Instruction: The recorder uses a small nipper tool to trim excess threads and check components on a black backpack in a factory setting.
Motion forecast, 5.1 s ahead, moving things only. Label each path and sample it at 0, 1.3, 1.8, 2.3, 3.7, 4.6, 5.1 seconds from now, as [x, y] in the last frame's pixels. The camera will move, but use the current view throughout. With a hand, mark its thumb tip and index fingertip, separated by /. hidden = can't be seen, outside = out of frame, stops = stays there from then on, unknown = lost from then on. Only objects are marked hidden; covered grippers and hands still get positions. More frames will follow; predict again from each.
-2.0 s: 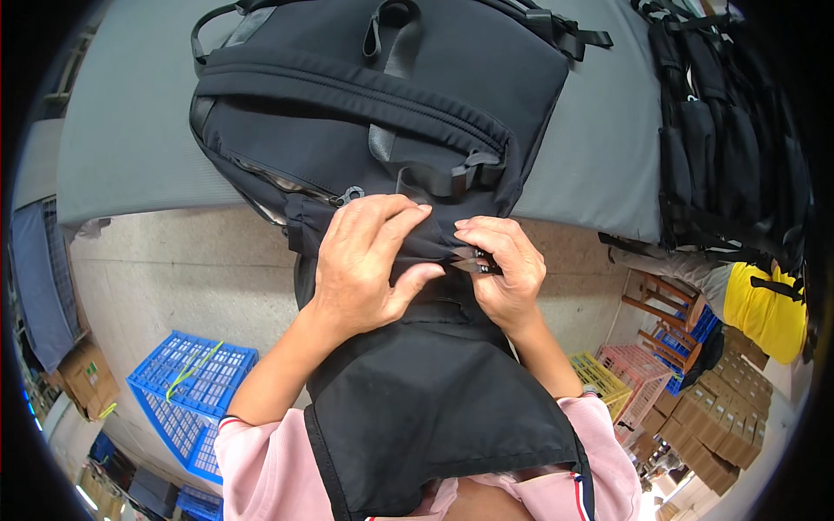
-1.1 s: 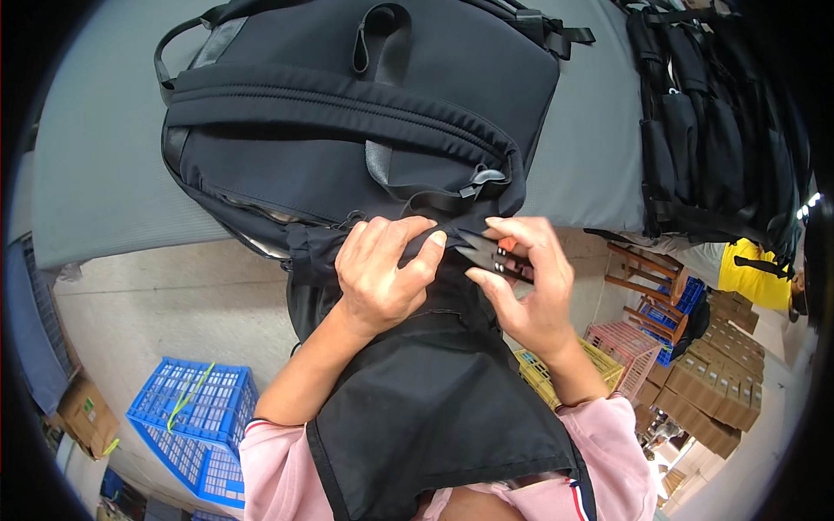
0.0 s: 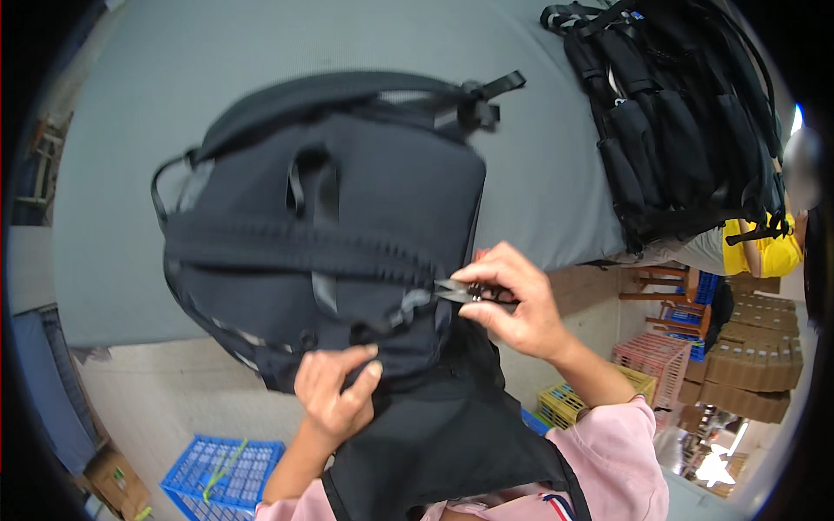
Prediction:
black backpack: [326, 228] [337, 248] [362, 264] [376, 251] [362, 249] [356, 278] [356, 178]
thread nippers with orange cord: [472, 292] [519, 236] [513, 236] [539, 236] [545, 213] [553, 138] [500, 218]
left hand: [373, 370]/[378, 365] [497, 218]/[489, 201] [475, 207]/[474, 197] [469, 185]/[466, 187] [454, 176]/[466, 160] [210, 350]/[172, 332] [439, 276]/[410, 249]
right hand: [462, 310]/[463, 278] [476, 262]/[485, 234] [478, 253]/[481, 214] [516, 245]/[531, 211] [525, 217]/[533, 194] [530, 165]/[536, 166] [466, 231]/[462, 214]

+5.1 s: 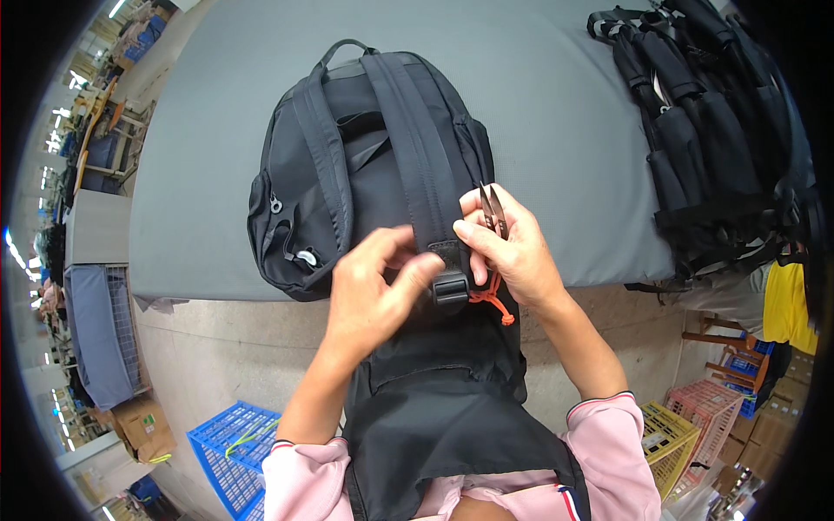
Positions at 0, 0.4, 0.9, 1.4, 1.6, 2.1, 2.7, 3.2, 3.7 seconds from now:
thread nippers with orange cord: [494, 215] [507, 216] [482, 243] [533, 239] [520, 274] [494, 275] [480, 271] [479, 273] [525, 288]
left hand: [434, 262]/[417, 238] [453, 284]/[438, 243] [452, 290]/[435, 256] [445, 295]/[431, 265] [448, 293]/[437, 260] [456, 300]/[440, 263] [459, 307]/[446, 260] [456, 309]/[444, 261] [393, 250]/[410, 239]
right hand: [458, 224]/[461, 210] [477, 222]/[474, 207] [469, 248]/[477, 235] [491, 254]/[501, 248] [498, 278]/[511, 255] [489, 283]/[499, 265] [476, 280]/[486, 255] [473, 282]/[484, 258] [504, 283]/[522, 264]

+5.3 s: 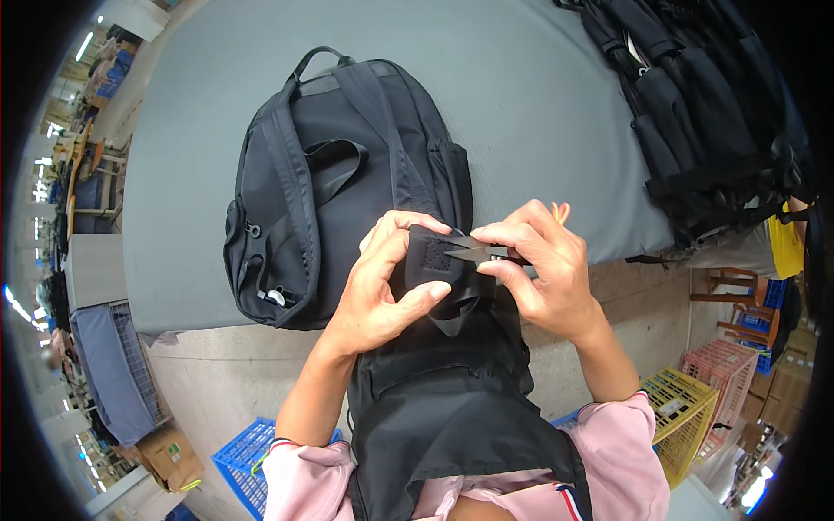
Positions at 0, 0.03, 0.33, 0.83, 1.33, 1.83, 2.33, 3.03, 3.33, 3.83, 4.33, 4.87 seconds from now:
black backpack: [345, 193] [346, 194] [344, 194] [348, 193] [347, 200] [364, 202] [362, 195] [359, 193] [351, 195] [342, 196] stops
thread nippers with orange cord: [482, 250] [479, 251] [471, 246] [516, 231] [510, 297] [509, 233] [538, 260] [476, 221] [472, 228] [482, 242] [473, 257] [452, 257]
left hand: [448, 292]/[439, 246] [449, 293]/[440, 246] [445, 294]/[438, 250] [425, 263]/[412, 221] [230, 200]/[213, 166] [463, 269]/[469, 207] [434, 260]/[434, 255] [434, 266]/[438, 239] [406, 254]/[411, 228] [402, 238]/[417, 253] [405, 246]/[425, 265] [406, 255]/[420, 273]
right hand: [486, 264]/[489, 236] [485, 262]/[485, 236] [478, 257]/[479, 236] [498, 250]/[507, 219] [483, 317]/[500, 302] [470, 259]/[473, 249] [510, 264]/[535, 235] [458, 228]/[451, 190] [454, 239]/[437, 216] [467, 249]/[482, 222] [455, 273]/[460, 249] [453, 271]/[454, 249]

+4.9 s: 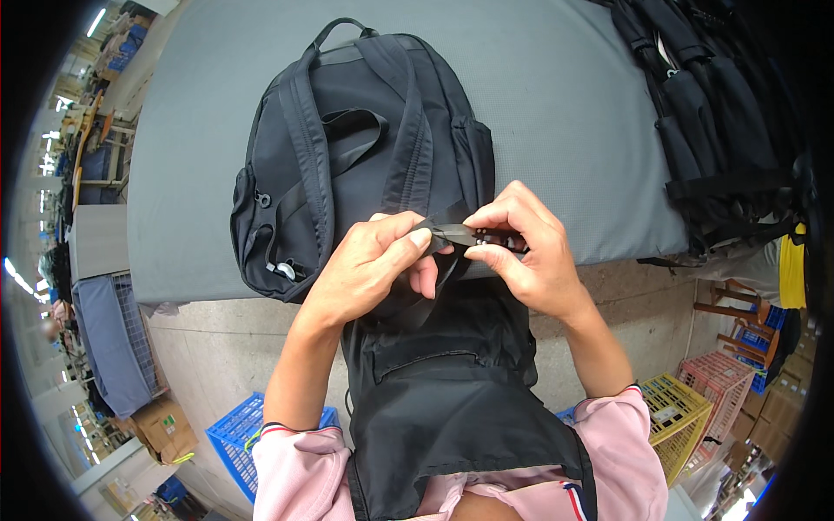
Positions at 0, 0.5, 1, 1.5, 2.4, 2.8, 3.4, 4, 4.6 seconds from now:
thread nippers with orange cord: [474, 237] [503, 224] [511, 245] [485, 237] [503, 210] [501, 249] [491, 226] [481, 224] [497, 239]
left hand: [426, 231]/[439, 252] [446, 220]/[462, 229] [437, 210]/[452, 224] [439, 219]/[452, 234] [439, 228]/[440, 215] [446, 213]/[429, 217] [446, 214]/[436, 212] [448, 218]/[438, 217] [423, 229]/[435, 210]
right hand: [474, 252]/[477, 229] [524, 231]/[495, 211] [497, 253]/[509, 227] [492, 247]/[499, 224] [479, 211]/[478, 204] [498, 241]/[476, 221] [480, 232]/[495, 214] [474, 226]/[486, 213] [486, 249]/[496, 226]

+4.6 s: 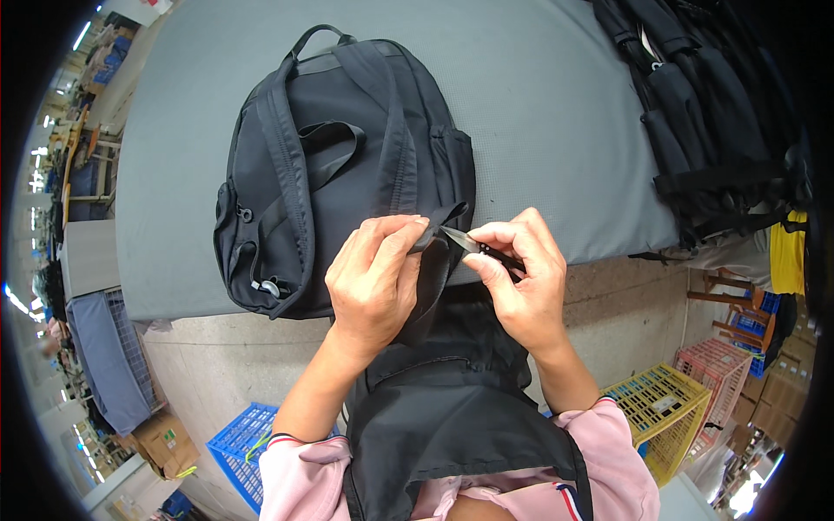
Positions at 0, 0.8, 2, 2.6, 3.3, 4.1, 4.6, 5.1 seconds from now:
black backpack: [344, 177] [348, 182] [297, 187] [316, 170] [320, 184] [347, 187] [350, 183] [356, 188]
thread nippers with orange cord: [480, 249] [473, 269] [459, 222] [464, 239] [462, 240] [482, 280] [476, 262] [476, 235]
left hand: [405, 242]/[415, 223] [422, 276]/[431, 262] [425, 228]/[415, 222] [409, 238]/[392, 226] [405, 230]/[386, 208] [405, 267]/[430, 236] [418, 255]/[435, 232] [407, 226]/[415, 212]
right hand: [470, 259]/[478, 235] [474, 285]/[483, 261] [457, 229]/[466, 220] [447, 241]/[460, 224] [448, 245]/[461, 225] [456, 277]/[454, 276] [457, 256]/[445, 265] [447, 236]/[447, 257]

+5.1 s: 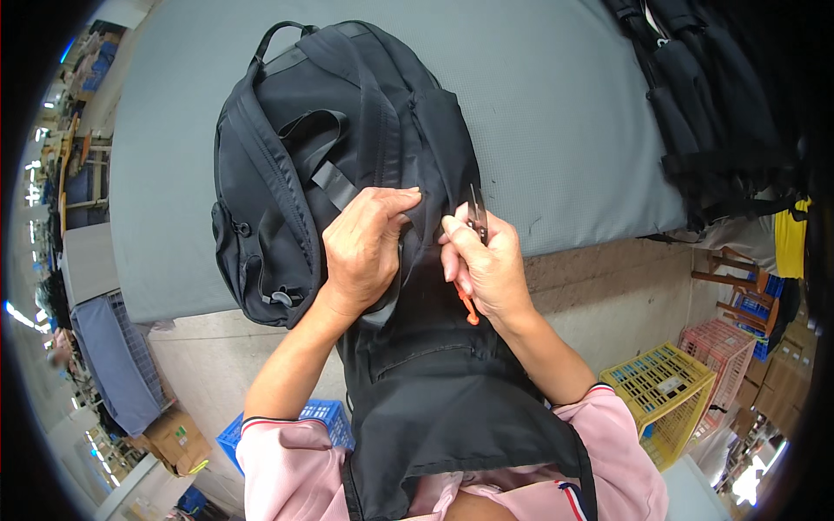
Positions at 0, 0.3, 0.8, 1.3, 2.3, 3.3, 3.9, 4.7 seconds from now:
black backpack: [345, 173] [341, 174] [353, 154] [385, 145] [415, 215] [416, 171] [406, 214] [397, 212]
thread nippers with orange cord: [477, 218] [480, 226] [501, 231] [462, 191] [532, 232] [518, 210] [571, 224] [566, 223]
left hand: [402, 210]/[410, 195] [403, 209]/[414, 197] [432, 192]/[456, 168] [436, 172]/[461, 165] [498, 209]/[518, 203] [490, 174]/[487, 174] [527, 178]/[526, 164] [525, 181]/[525, 142]
right hand: [445, 219]/[446, 242] [453, 223]/[463, 246] [473, 224]/[483, 221] [435, 202]/[467, 178] [510, 241]/[521, 206] [490, 212]/[506, 201] [556, 220]/[566, 199] [563, 231]/[570, 205]

